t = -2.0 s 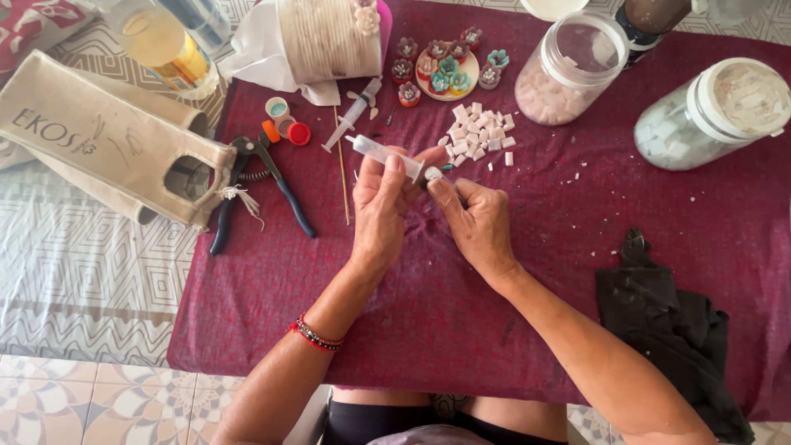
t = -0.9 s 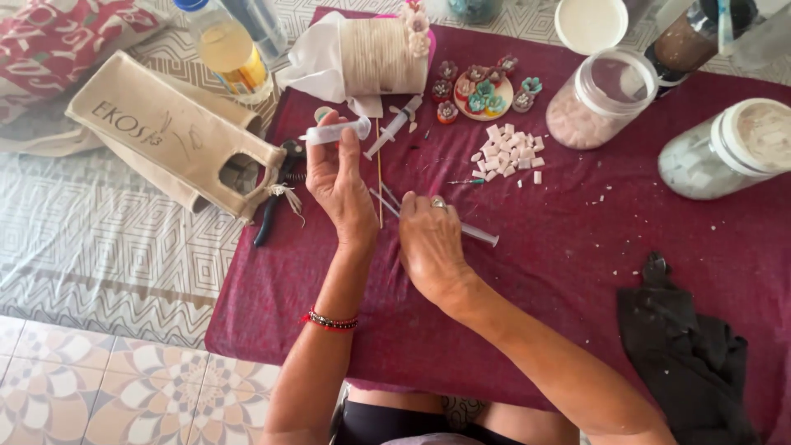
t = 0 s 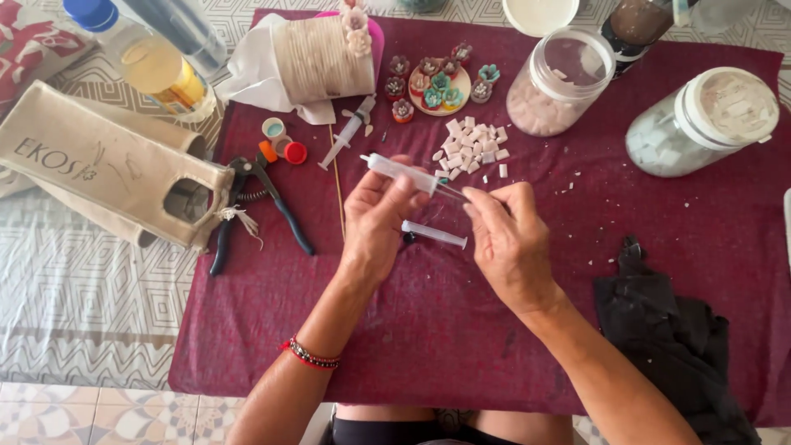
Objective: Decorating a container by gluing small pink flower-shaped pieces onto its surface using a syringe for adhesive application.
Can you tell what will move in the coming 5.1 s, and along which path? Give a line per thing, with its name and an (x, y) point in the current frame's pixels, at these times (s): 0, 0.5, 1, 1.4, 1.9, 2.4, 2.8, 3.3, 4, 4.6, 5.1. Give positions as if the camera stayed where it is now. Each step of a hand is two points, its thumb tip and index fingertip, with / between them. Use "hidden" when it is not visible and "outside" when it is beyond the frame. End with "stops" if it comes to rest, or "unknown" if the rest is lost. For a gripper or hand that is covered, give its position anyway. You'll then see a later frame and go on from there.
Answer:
clear syringe barrel: (402, 173) (414, 183) (415, 185) (418, 186) (417, 187) (414, 186) (412, 189) (413, 191) (395, 184) (369, 174) (372, 185)
metal tweezers: (454, 193) (454, 202) (454, 205) (455, 208) (451, 211) (450, 209) (451, 212) (452, 207) (443, 207) (432, 189) (435, 185)
left hand: (404, 179)/(405, 161) (429, 193)/(422, 174) (430, 193)/(425, 175) (432, 196)/(427, 178) (430, 193)/(428, 177) (430, 192)/(426, 178) (429, 194)/(424, 189) (428, 193)/(428, 186) (407, 182)/(411, 174) (386, 176)/(355, 156) (244, 94)/(242, 85)
right hand: (470, 204)/(465, 191) (455, 205)/(457, 198) (453, 210)/(457, 204) (455, 211)/(457, 209) (454, 213)/(455, 212) (455, 213)/(456, 209) (451, 213)/(456, 209) (452, 213)/(457, 212) (456, 215)/(459, 215) (464, 204)/(469, 206) (465, 201)/(472, 210)

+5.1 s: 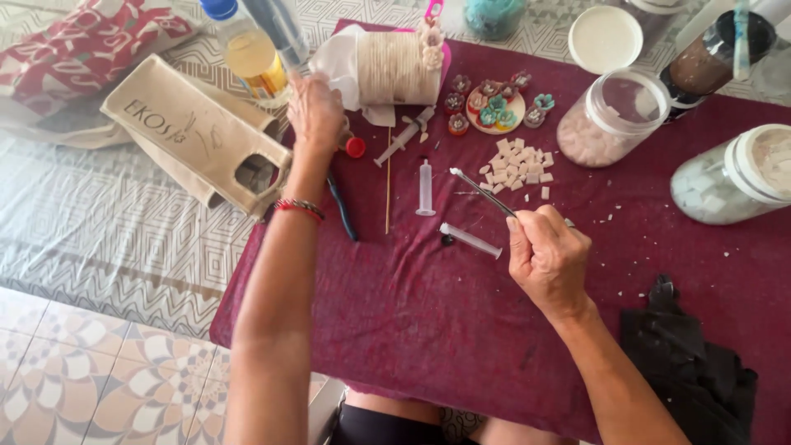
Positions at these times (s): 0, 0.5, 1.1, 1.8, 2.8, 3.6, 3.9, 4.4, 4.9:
clear syringe plunger: (471, 240) (471, 240) (471, 240) (471, 240) (471, 240) (471, 240) (471, 240) (471, 240) (479, 212)
metal tweezers: (487, 195) (488, 194) (497, 189) (497, 189) (512, 197) (504, 188) (539, 168) (465, 221) (521, 181)
white paper tissue: (336, 64) (335, 71) (294, 90) (291, 94) (495, 155) (468, 160) (385, 117) (353, 125) (376, 148)
twine-wrapped tin can: (398, 68) (398, 68) (417, 59) (422, 52) (425, 59) stops
left hand: (322, 91)/(321, 84) (283, 65)/(284, 51) (390, 66)/(379, 73) (394, 83)/(380, 81) (464, 153)/(473, 153) (453, 164)/(444, 166) (382, 122)/(372, 136) (343, 152)/(344, 144) (372, 172)/(380, 165)
right hand: (513, 214)/(518, 224) (514, 213)/(519, 221) (520, 210)/(525, 217) (523, 209)/(527, 218) (525, 212)/(527, 214) (531, 201)/(535, 201) (561, 185)/(568, 180) (471, 265)/(492, 235) (488, 233)/(524, 230)

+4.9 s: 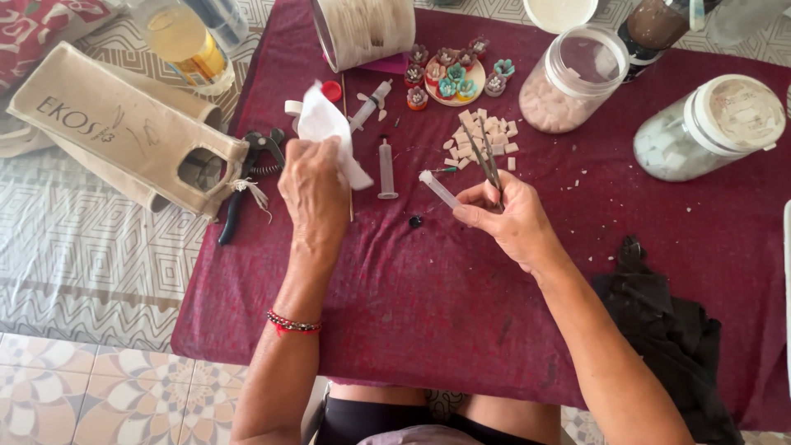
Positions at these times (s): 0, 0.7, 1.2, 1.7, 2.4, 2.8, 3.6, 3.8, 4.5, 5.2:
clear syringe plunger: (442, 192) (448, 188) (449, 185) (457, 177) (495, 147) (548, 130) (495, 144) (462, 172) (434, 217) (418, 232)
metal tweezers: (483, 155) (489, 154) (490, 154) (500, 156) (547, 138) (620, 173) (556, 146) (525, 184) (469, 204) (436, 226)
white paper tissue: (329, 132) (360, 162) (353, 155) (334, 156) (351, 118) (475, 208) (479, 241) stops
left hand: (329, 158)/(336, 149) (353, 170)/(347, 164) (377, 167)/(366, 165) (374, 186)/(364, 183) (350, 156)/(339, 127) (456, 223)/(455, 171) (415, 238)/(418, 213) (416, 233)/(418, 219) (366, 169)/(365, 158) (397, 186)/(372, 151)
right hand: (454, 212)/(491, 205) (456, 213)/(496, 205) (456, 212)/(496, 206) (461, 201)/(503, 200) (493, 174)/(533, 186) (530, 169)/(578, 199) (497, 173)/(540, 199) (475, 195)/(521, 211) (457, 219)/(499, 237) (446, 232)/(473, 248)

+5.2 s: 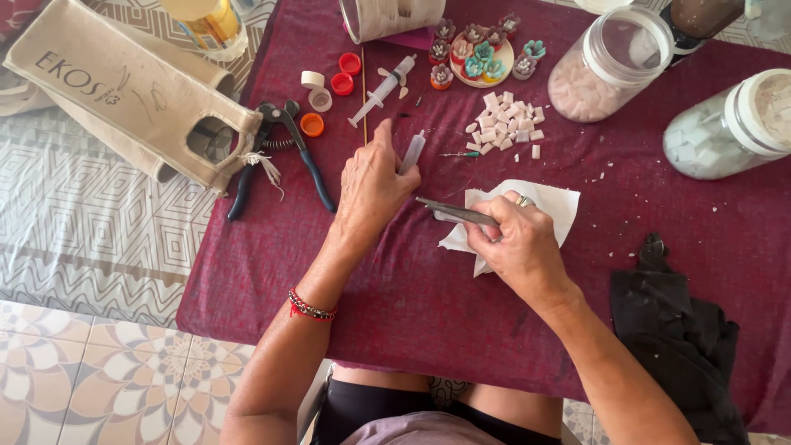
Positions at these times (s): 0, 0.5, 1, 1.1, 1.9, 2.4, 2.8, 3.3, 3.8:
clear syringe barrel: (412, 155) (409, 168) (406, 185) hidden hidden hidden hidden hidden (395, 183)
clear syringe plunger: (450, 216) (463, 203) (478, 181) (481, 179) (471, 184) (471, 182) (472, 186) (474, 187) (479, 184)
black rubber plunger tip: (436, 212) (436, 212) (436, 212) (437, 207) (446, 158) (454, 161) (462, 169) (463, 170) (468, 167)
metal tweezers: (457, 211) (510, 169) (536, 169) (543, 160) (529, 173) (521, 170) (519, 174) (530, 164) (536, 154)
left hand: (417, 168)/(392, 129) (416, 175)/(405, 162) (425, 196)/(420, 183) (436, 214)/(433, 198) (444, 171)/(443, 153) (447, 164)/(454, 160) (457, 175)/(458, 160) (461, 182)/(462, 154) (426, 176)/(380, 155)
right hand: (467, 218)/(496, 237) (481, 204)/(517, 218) (499, 184)/(530, 216) (503, 181)/(533, 214) (485, 196)/(514, 222) (483, 196)/(511, 225) (480, 197)/(510, 224) (484, 196)/(514, 217) (489, 195)/(516, 211)

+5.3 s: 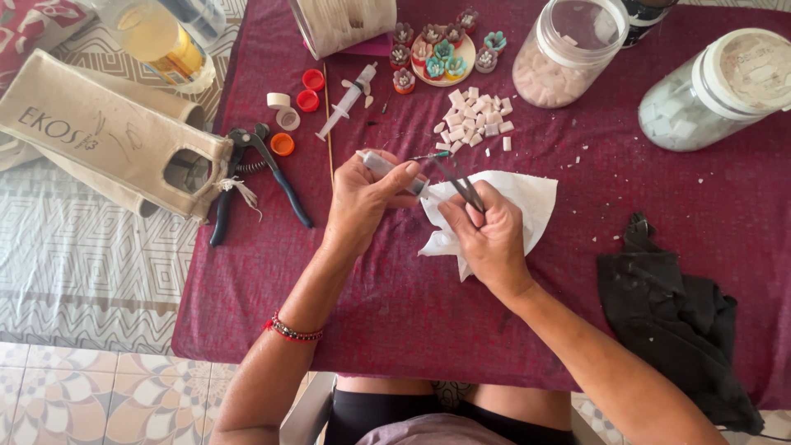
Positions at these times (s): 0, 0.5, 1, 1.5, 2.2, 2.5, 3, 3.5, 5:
clear syringe barrel: (392, 173) (397, 174) (396, 177) (405, 173) (300, 108) (307, 131) stops
clear syringe plunger: (435, 200) (437, 200) (436, 206) (457, 213) (341, 191) (290, 182) stops
metal tweezers: (461, 187) (461, 198) (446, 206) (469, 171) (453, 162) (464, 157) (506, 160) (488, 147) (486, 142)
syringe barrel with white glue: (355, 90) (355, 90) (355, 90) (355, 90) (355, 90) (355, 90) (428, 91) (429, 152) (423, 154)
black-tipped syringe plunger: (330, 124) (330, 124) (330, 124) (330, 124) (330, 124) (356, 137) (403, 160) (454, 185) (454, 184)
left hand: (414, 162)/(399, 162) (422, 166)/(408, 165) (425, 164)/(414, 168) (415, 157)/(411, 158) (303, 144)/(300, 97) (333, 123)/(324, 74) (420, 136)/(412, 115) (459, 177)/(460, 142) (437, 159)/(436, 147)
right hand: (439, 201)/(468, 225) (447, 200)/(470, 229) (438, 205)/(466, 231) (440, 210)/(471, 222) (441, 206)/(482, 204) (446, 192)/(486, 198) (445, 199)/(487, 193) (458, 196)/(469, 201) (453, 185)/(480, 200)

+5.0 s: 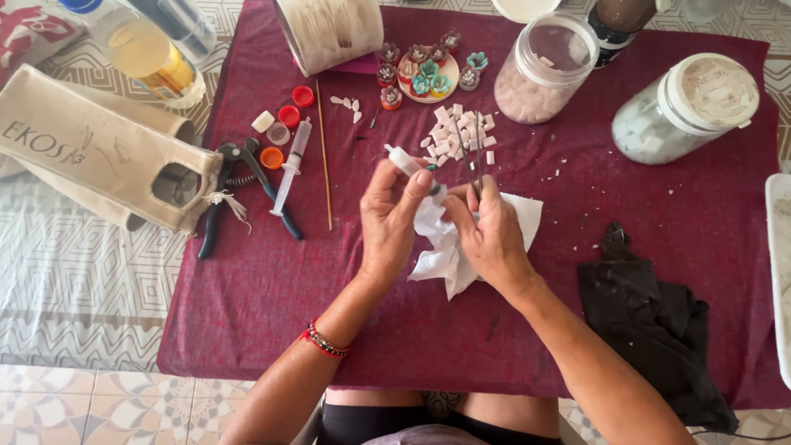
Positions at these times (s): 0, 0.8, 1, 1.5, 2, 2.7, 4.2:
metal tweezers: (471, 158) (461, 164) (463, 169) (456, 173) (463, 185) (489, 165) (574, 124)
white paper tissue: (463, 242) (463, 242) (463, 242) (463, 242) (463, 242) (463, 242) (480, 201)
syringe barrel with white glue: (412, 169) (416, 172) (415, 173) (416, 178) (412, 174) (371, 169) (360, 184)
black-tipped syringe plunger: (441, 198) (440, 207) (441, 209) (440, 211) (440, 211) (446, 196) (514, 153)
left hand: (424, 174)/(423, 163) (415, 171)/(430, 169) (423, 174)/(431, 167) (422, 172)/(431, 173) (417, 173)/(424, 167) (385, 174)/(340, 133) (456, 231)/(456, 202)
right hand: (441, 198)/(466, 213) (437, 205)/(455, 219) (440, 206)/(462, 223) (436, 206)/(462, 225) (436, 205)/(464, 227) (459, 204)/(477, 219) (524, 159)/(556, 185)

